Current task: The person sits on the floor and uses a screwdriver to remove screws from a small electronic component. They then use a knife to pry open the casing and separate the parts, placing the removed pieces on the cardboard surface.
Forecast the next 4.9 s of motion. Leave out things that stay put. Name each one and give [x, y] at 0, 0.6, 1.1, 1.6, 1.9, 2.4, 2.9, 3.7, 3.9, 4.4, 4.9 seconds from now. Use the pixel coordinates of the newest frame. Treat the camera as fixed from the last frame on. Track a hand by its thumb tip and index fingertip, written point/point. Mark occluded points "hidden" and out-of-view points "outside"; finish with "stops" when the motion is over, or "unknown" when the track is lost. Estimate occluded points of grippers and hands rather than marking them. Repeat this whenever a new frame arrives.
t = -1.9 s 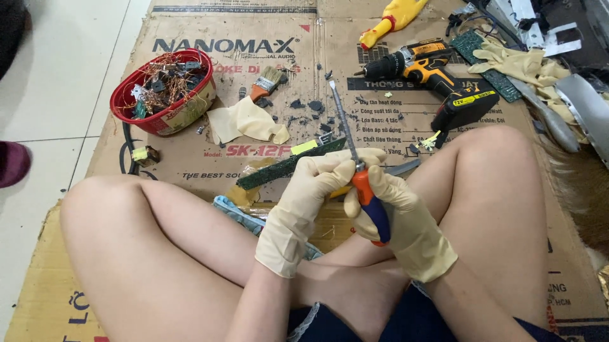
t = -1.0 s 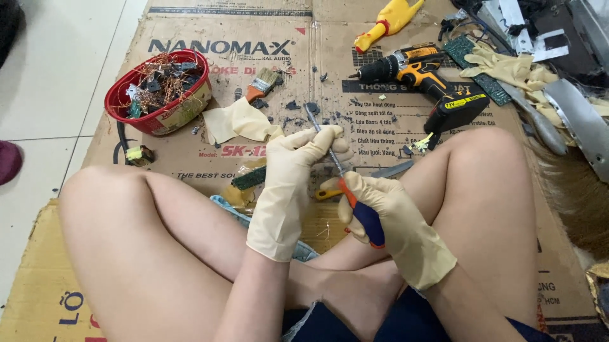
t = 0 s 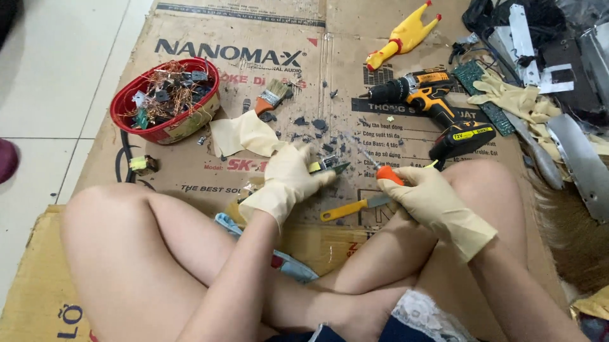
orange and blue screwdriver: [385, 174] [371, 167] [369, 165] [364, 174] [361, 169] [353, 181] [347, 191] [371, 167] [370, 167] [362, 164] [369, 182]
long green circuit board with yellow transformer: [303, 177] [300, 195] [302, 192] [298, 193] stops
left hand: [330, 175]/[312, 160] [322, 205]/[312, 187] [315, 191]/[314, 187] [310, 189]/[313, 188] [309, 189]/[312, 189] [310, 191]/[312, 191] [309, 195]/[310, 195] [312, 198]/[315, 192] [313, 197]/[315, 192] [314, 198]/[316, 193] [317, 203]/[314, 193]
right hand: [384, 183]/[384, 182] [375, 164]/[382, 179] [371, 165]/[386, 179] [370, 173]/[381, 188] [356, 169]/[377, 180] [349, 176]/[367, 190] [354, 185]/[344, 197] [376, 165]/[387, 178] [377, 166]/[386, 175] [365, 163]/[376, 170] [371, 183]/[383, 188]

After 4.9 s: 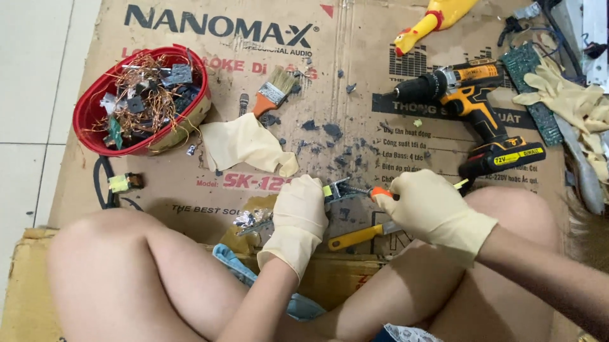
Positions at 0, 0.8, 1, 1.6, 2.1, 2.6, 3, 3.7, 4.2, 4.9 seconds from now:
orange and blue screwdriver: [380, 195] [370, 186] [367, 195] [383, 210] [413, 187] [412, 194] [413, 192] [403, 187] [393, 189] [359, 209]
long green circuit board with yellow transformer: [297, 206] [302, 202] [302, 202] [302, 200] [313, 172] [269, 123] [270, 137] [283, 158] [273, 199] [266, 206]
left hand: [317, 202]/[314, 192] [313, 191]/[317, 189] [315, 190]/[318, 188] [321, 195]/[320, 184] [320, 179]/[315, 175] [324, 144]/[318, 112] [310, 137]/[304, 119] [287, 151]/[290, 146] [296, 209]/[296, 194] [293, 217]/[287, 197]
right hand: [383, 200]/[395, 202] [366, 182]/[390, 209] [366, 195]/[381, 214] [392, 195]/[379, 226] [427, 178]/[405, 196] [430, 187]/[403, 204] [432, 183]/[400, 203] [418, 181]/[393, 199] [403, 187]/[392, 202] [369, 215]/[367, 211]

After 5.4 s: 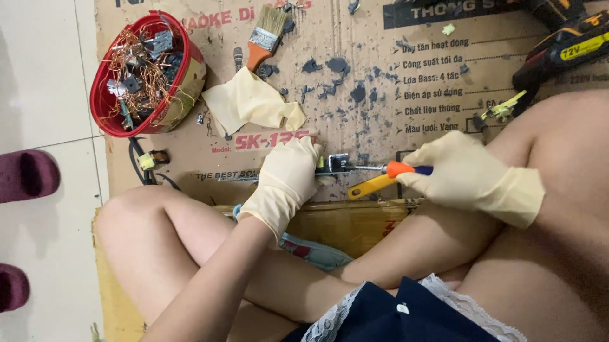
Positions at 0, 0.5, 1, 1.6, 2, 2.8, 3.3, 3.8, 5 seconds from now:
orange and blue screwdriver: [397, 170] [390, 179] [382, 194] [399, 195] [412, 162] [404, 163] [393, 165] [403, 168] [382, 172]
long green circuit board with yellow transformer: [293, 171] [295, 170] [285, 174] [289, 172] [283, 174] [287, 174] [287, 175] [288, 179] [288, 183]
left hand: [314, 172]/[314, 154] [316, 178]/[306, 157] [314, 180]/[304, 159] [325, 179]/[308, 154] [315, 187]/[306, 162] [303, 170]/[305, 161] [312, 156]/[306, 158] [306, 166]/[305, 161] [304, 171]/[302, 162]
right hand: [409, 181]/[405, 167] [390, 185]/[400, 186] [383, 198]/[394, 203] [403, 203]/[408, 200] [431, 171]/[419, 144] [416, 163]/[410, 138] [411, 165]/[396, 142] [424, 156]/[403, 145] [392, 176]/[395, 156]

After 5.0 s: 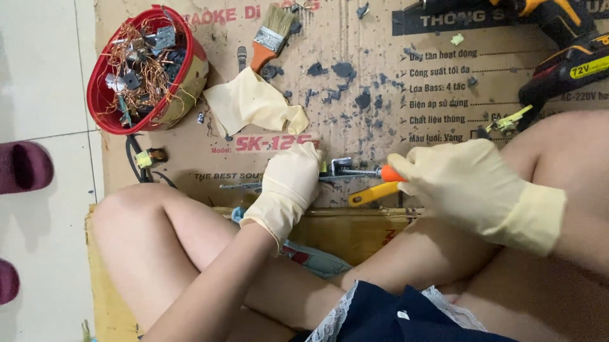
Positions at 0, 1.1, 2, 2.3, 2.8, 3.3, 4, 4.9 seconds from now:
orange and blue screwdriver: [391, 173] [383, 168] [374, 162] [383, 178] [392, 178] [389, 178] [389, 179] [390, 174]
right hand: [401, 178]/[406, 156] [391, 172]/[390, 167] [381, 166]/[392, 164] [390, 187]/[398, 192] [404, 175]/[404, 190] [393, 187]/[399, 179] [393, 187]/[406, 187] [393, 184]/[403, 168]

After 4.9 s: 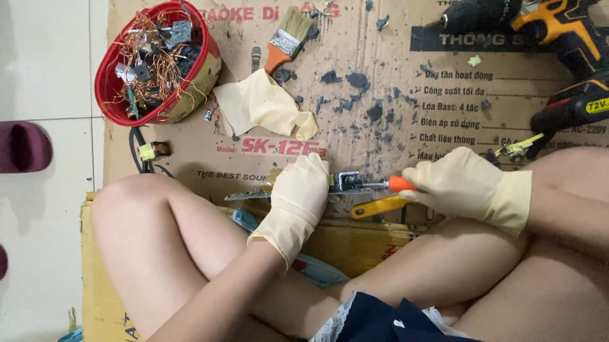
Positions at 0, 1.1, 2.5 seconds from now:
orange and blue screwdriver: [399, 183] [389, 169] [386, 162]
right hand: [401, 193]/[412, 178] [397, 169]/[404, 186] [390, 159]/[409, 175]

